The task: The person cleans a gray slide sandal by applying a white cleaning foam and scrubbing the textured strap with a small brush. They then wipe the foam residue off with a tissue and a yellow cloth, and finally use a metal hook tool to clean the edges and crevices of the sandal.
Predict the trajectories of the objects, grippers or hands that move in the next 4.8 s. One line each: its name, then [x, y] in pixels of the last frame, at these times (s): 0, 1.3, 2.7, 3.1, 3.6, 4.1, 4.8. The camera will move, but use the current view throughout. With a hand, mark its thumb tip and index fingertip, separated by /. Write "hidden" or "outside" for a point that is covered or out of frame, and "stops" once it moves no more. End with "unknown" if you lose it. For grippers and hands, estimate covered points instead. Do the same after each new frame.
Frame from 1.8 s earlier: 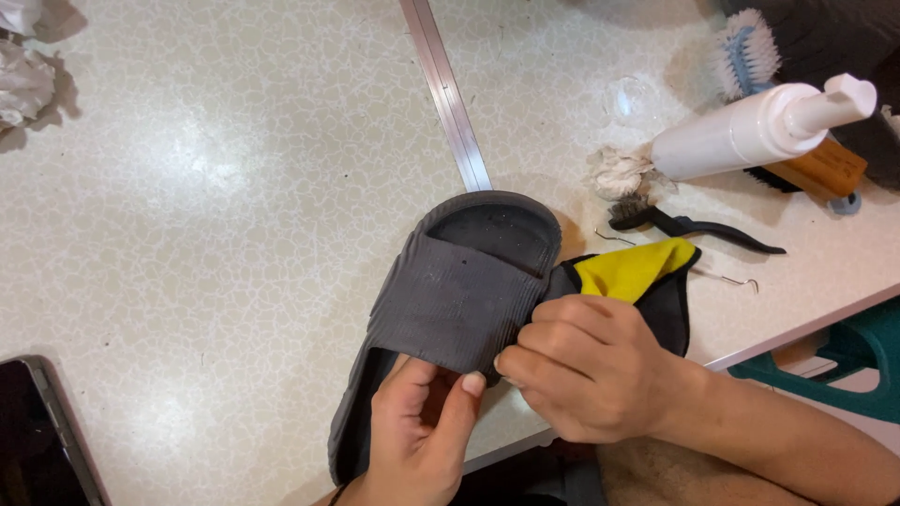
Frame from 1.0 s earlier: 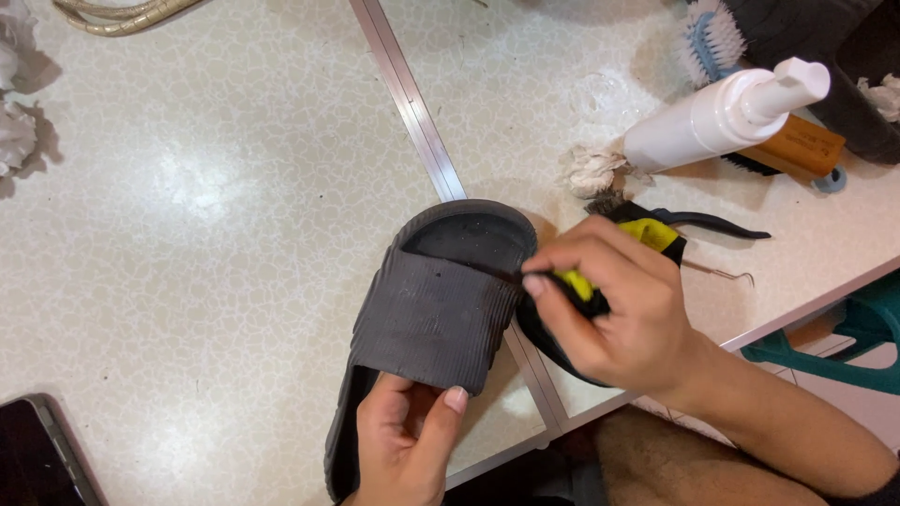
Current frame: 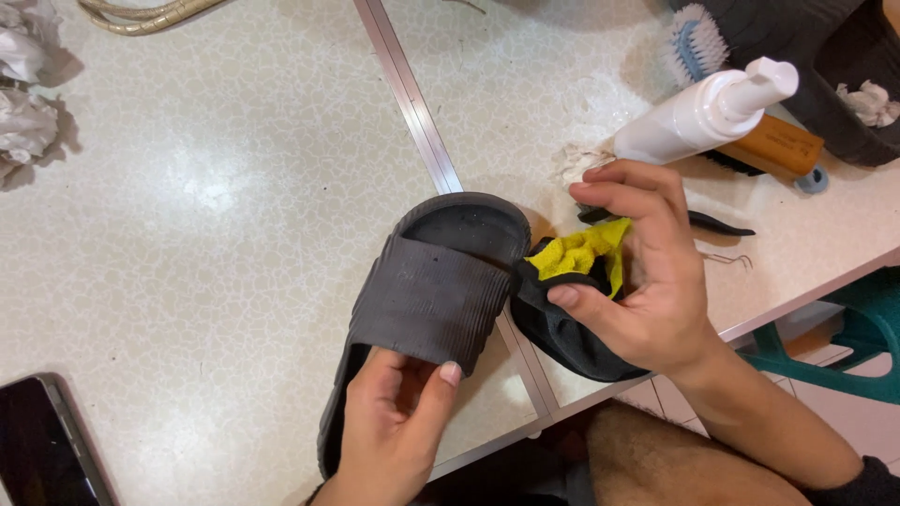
left hand: [450, 366]/[454, 357] [588, 504]/outside [622, 472]/[605, 482] [649, 455]/[627, 465] [661, 361]/[645, 363] [613, 346]/[590, 359] [618, 341]/[596, 348]
right hand: [555, 285]/[580, 192] [585, 497]/[678, 498] [624, 468]/[711, 369] [642, 444]/[735, 337] [677, 355]/[774, 292] [611, 322]/[713, 232] [593, 314]/[612, 219]

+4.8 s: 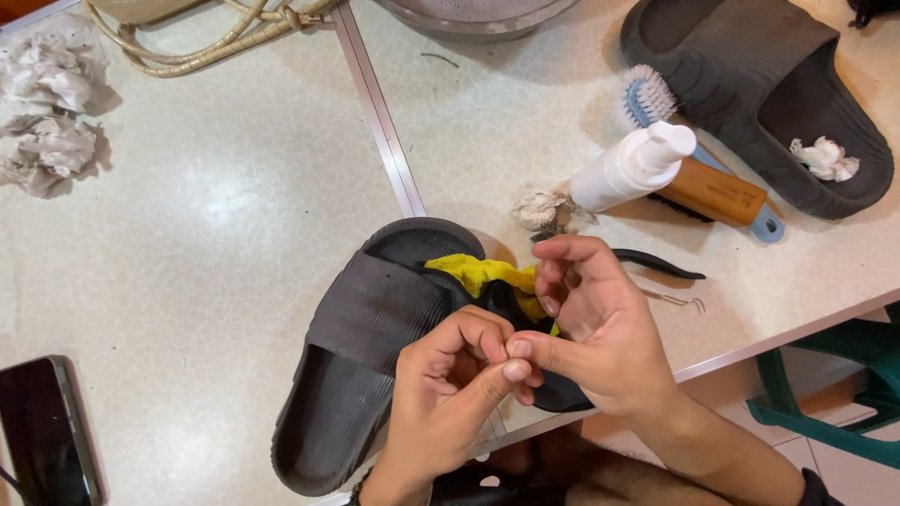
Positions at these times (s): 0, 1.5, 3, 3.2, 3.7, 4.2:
white-handled metal hook tool: [641, 291] [641, 291] hidden [620, 275] [577, 331] [575, 332]
left hand: [523, 360]/[506, 365] [541, 358]/[522, 363] [486, 344]/[490, 348] [480, 343]/[486, 349] [479, 356]/[486, 362] [486, 355]/[495, 363]
right hand: [516, 336]/[545, 251] [528, 337]/[548, 243] [644, 294]/[612, 262] [636, 294]/[605, 265] [579, 339]/[558, 314] [576, 338]/[556, 315]

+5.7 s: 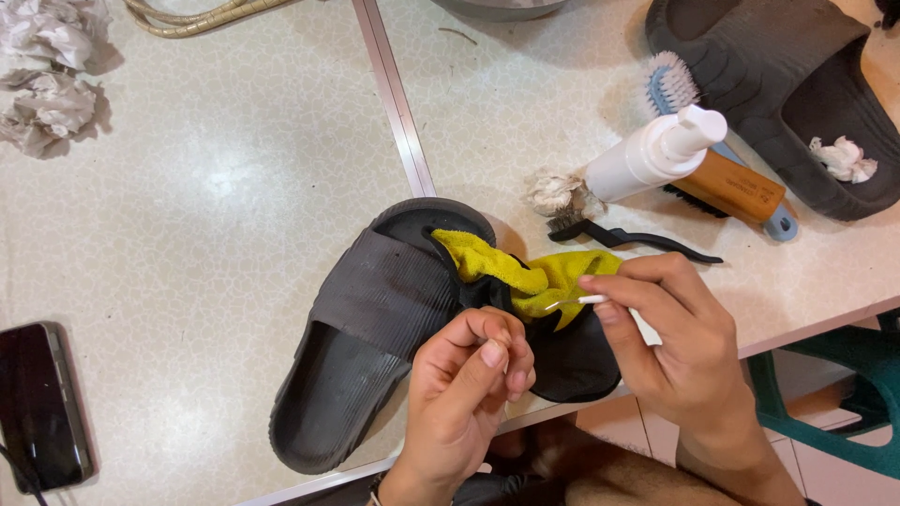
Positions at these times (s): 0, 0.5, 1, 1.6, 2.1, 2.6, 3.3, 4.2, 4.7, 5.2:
gray slide sandal: [370, 322] [370, 322] [370, 322] [354, 329] [330, 338] [343, 337] [356, 345] [353, 329] stops
white-handled metal hook tool: [607, 298] [620, 283] [620, 331] [561, 250] [532, 252] [529, 273] [539, 307] stops
left hand: [500, 346]/[508, 349] [509, 361]/[499, 369] [361, 444]/[380, 471] [385, 258]/[367, 260] [361, 237]/[374, 251] [394, 294]/[407, 285] [401, 300]/[406, 301] [370, 225]/[417, 245] stops
right hand: [608, 300]/[589, 281] [624, 286]/[604, 266] [615, 342]/[601, 340] [580, 209]/[566, 228] [507, 260]/[474, 240] [470, 293]/[471, 278] [471, 318]/[489, 315] [462, 315]/[490, 313] stops

